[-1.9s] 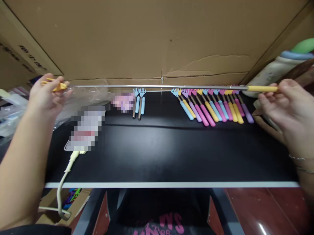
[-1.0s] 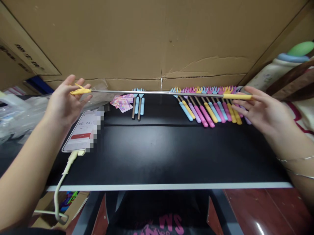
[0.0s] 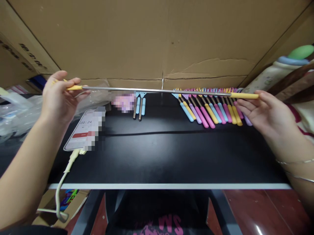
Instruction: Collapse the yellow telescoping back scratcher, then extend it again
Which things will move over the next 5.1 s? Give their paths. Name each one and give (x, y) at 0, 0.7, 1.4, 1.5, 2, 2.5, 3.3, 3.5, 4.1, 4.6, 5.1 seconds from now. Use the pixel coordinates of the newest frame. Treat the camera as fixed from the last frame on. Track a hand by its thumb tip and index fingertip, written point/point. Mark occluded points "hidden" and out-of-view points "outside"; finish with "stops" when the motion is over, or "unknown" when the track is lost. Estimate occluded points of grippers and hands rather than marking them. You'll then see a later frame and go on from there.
yellow telescoping back scratcher: (158, 91) (162, 94) (168, 98) (168, 98) (172, 101) (170, 102) (171, 113) (172, 113) (171, 119) (170, 124) (171, 118)
left hand: (76, 87)/(64, 74) (85, 83)/(86, 84) (103, 94)/(101, 91) (105, 96)/(104, 92) (111, 103)/(109, 96) (111, 101)/(107, 95) (127, 115)/(126, 107) (127, 115)/(127, 110) (134, 121)/(136, 113) (138, 126)/(143, 115) (138, 122)/(140, 114)
right hand: (252, 95)/(257, 93) (249, 99)/(258, 95) (245, 100)/(252, 97) (243, 101)/(249, 98) (237, 105)/(240, 103) (234, 107)/(236, 107) (218, 115)/(215, 117) (220, 115)/(216, 117) (208, 123)/(201, 123) (201, 131)/(192, 130) (202, 123)/(196, 120)

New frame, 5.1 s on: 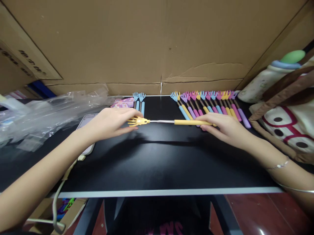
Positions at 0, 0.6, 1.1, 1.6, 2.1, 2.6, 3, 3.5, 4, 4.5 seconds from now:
yellow telescoping back scratcher: (170, 122) (170, 117) (165, 124) (166, 122) (166, 128) (167, 133) (167, 135) stops
left hand: (137, 127)/(139, 118) (146, 121)/(148, 116) (145, 124)/(149, 119) (145, 122)/(145, 118) (143, 128)/(142, 126) (143, 136)/(144, 131) stops
right hand: (201, 127)/(194, 124) (199, 118)/(192, 117) (191, 128)/(185, 127) (192, 125)/(187, 125) (189, 130)/(189, 127) (189, 134)/(189, 133) (190, 137)/(190, 136) stops

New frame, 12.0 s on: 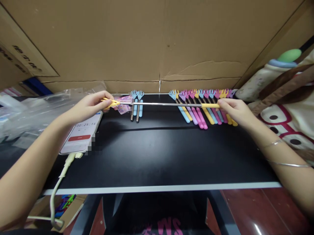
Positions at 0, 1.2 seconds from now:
yellow telescoping back scratcher: (164, 104) (165, 117)
left hand: (113, 102)/(113, 105) (130, 120)/(128, 120)
right hand: (215, 102)/(219, 112) (202, 119)/(199, 119)

